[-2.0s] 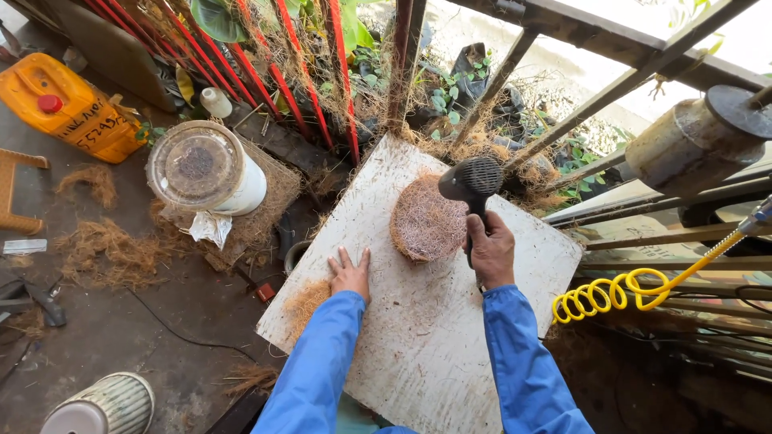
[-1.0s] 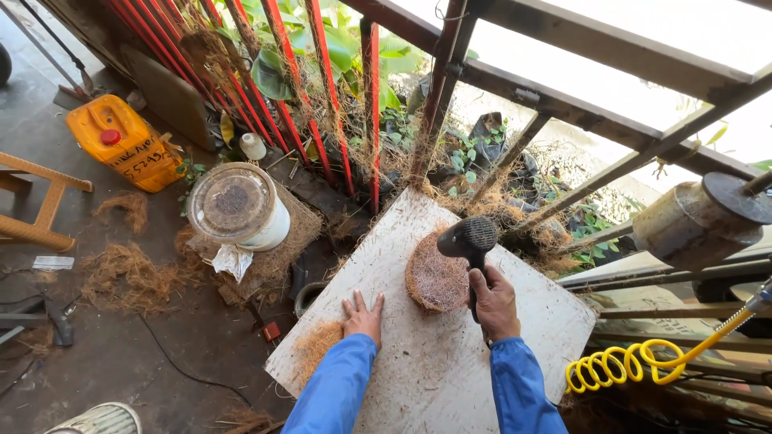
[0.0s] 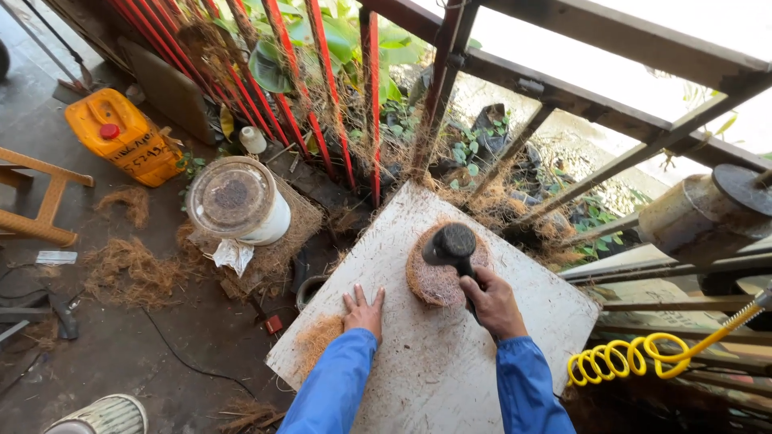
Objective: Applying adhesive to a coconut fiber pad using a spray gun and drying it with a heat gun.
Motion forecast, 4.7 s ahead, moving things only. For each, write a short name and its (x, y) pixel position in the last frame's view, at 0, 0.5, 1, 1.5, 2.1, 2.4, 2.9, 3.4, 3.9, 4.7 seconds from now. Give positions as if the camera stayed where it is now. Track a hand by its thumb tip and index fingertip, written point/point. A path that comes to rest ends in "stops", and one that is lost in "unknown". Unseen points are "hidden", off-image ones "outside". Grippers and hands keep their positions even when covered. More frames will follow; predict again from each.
black heat gun: (452, 252) (491, 234) (518, 262) (500, 294) (451, 291) (446, 276) (470, 235) (509, 261) (474, 288) (489, 238)
right hand: (458, 278)/(459, 286) (490, 256)/(488, 263) (517, 285)/(512, 291) (504, 320)/(497, 322) (455, 322)/(455, 321) (447, 305)/(448, 303) (467, 260)/(467, 265) (506, 283)/(502, 290) (473, 315)/(472, 316) (486, 261)/(484, 267)

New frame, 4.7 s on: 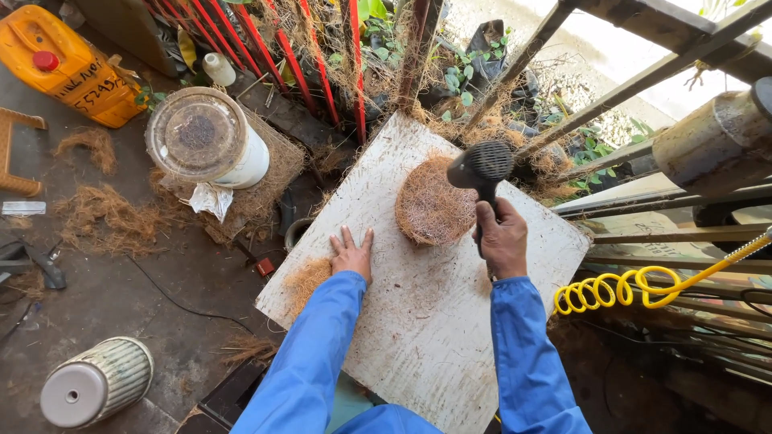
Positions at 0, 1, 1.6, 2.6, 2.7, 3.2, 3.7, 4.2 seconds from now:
black heat gun: (482, 172) (452, 222) (463, 175) (485, 230) (500, 223) (511, 189) (486, 227) (436, 208)
right hand: (479, 198)/(476, 204) (450, 251)/(450, 253) (458, 202)/(457, 207) (487, 256)/(483, 259) (498, 249)/(494, 251) (509, 212)/(505, 218) (487, 254)/(483, 256) (438, 238)/(438, 237)

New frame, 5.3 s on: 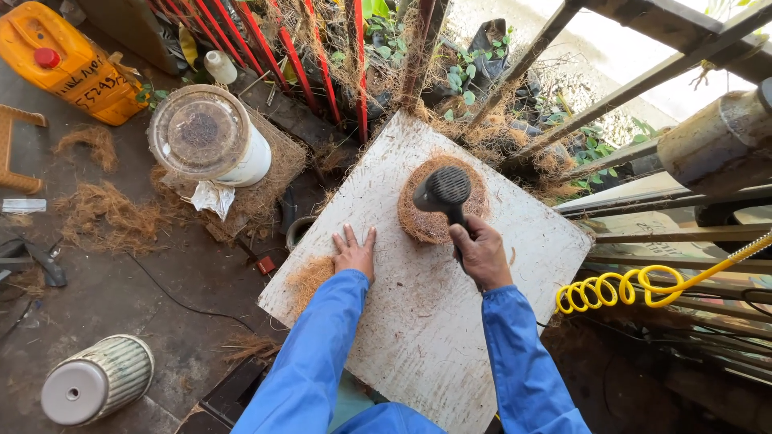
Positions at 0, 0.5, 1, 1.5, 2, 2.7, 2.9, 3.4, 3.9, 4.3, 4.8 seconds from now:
black heat gun: (445, 197) (485, 221) (500, 169) (444, 199) (505, 212) (466, 173) (450, 192) (485, 214) (481, 199) (426, 201) (493, 166)
right hand: (446, 223)/(446, 230) (485, 249)/(484, 252) (497, 195)/(495, 201) (448, 227)/(448, 229) (507, 238)/(505, 241) (468, 200)/(466, 204) (455, 219)/(454, 222) (491, 243)/(489, 242) (486, 228)/(484, 230) (437, 230)/(436, 229) (491, 193)/(490, 199)

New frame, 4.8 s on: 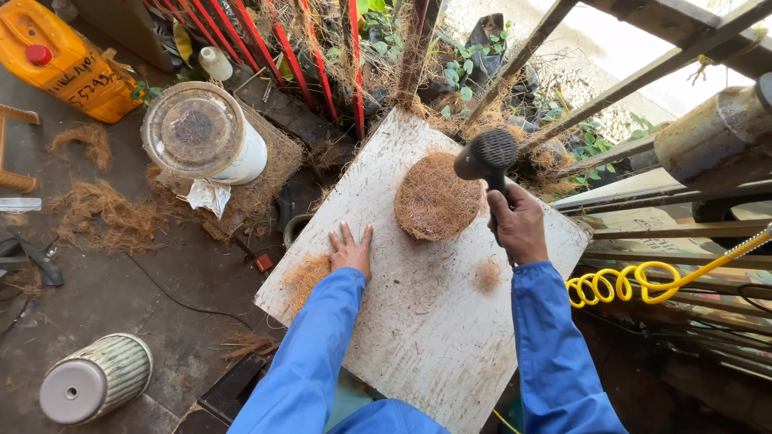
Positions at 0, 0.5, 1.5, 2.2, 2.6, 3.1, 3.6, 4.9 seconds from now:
black heat gun: (489, 163) (488, 218) (505, 166) (444, 210) (444, 216) (501, 208) (451, 188) (474, 208)
right hand: (486, 189)/(486, 195) (490, 243)/(485, 247) (502, 193)/(499, 198) (445, 241)/(447, 241) (448, 244)/(450, 249) (501, 235)/(498, 238) (452, 217)/(453, 216) (478, 233)/(475, 237)

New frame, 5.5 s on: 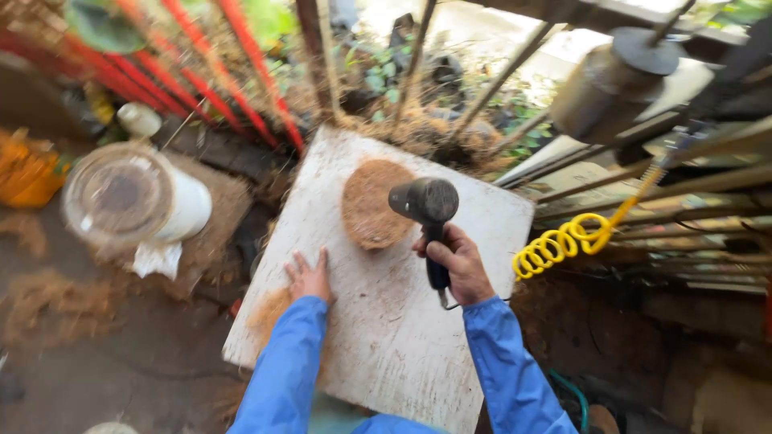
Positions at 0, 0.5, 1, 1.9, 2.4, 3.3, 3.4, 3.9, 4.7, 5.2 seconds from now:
black heat gun: (427, 211) (656, 258) outside outside outside (751, 166) (715, 169) (717, 179) hidden hidden
round coconut fiber pad: (378, 204) (378, 204) (378, 204) (378, 204) (378, 204) (378, 204) (378, 204) (378, 204) (388, 209) (386, 219)
left hand: (329, 298)/(322, 250) (330, 286)/(318, 253) (382, 286)/(377, 281) outside outside outside outside (471, 262)/(478, 250) (335, 195)/(341, 193) (328, 215)/(345, 209)
right hand: (426, 245)/(425, 231) (645, 302)/(620, 265) outside outside outside (756, 166)/(732, 162) (743, 167)/(726, 164) (760, 193)/(743, 196) (452, 199)/(431, 192) (461, 204)/(428, 197)

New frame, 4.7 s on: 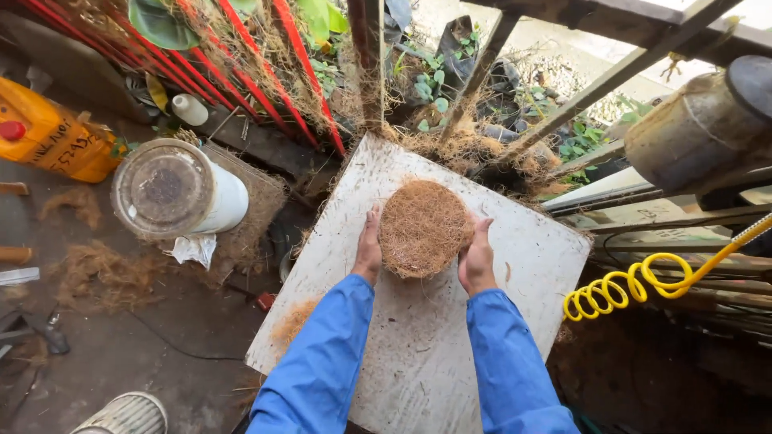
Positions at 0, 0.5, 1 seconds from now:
round coconut fiber pad: (423, 228) (419, 242) (413, 288)
left hand: (368, 211)/(375, 206) (360, 233)/(378, 225) (363, 287)/(345, 260)
right hand: (494, 224)/(471, 211) (506, 235)/(468, 221) (491, 279)/(499, 266)

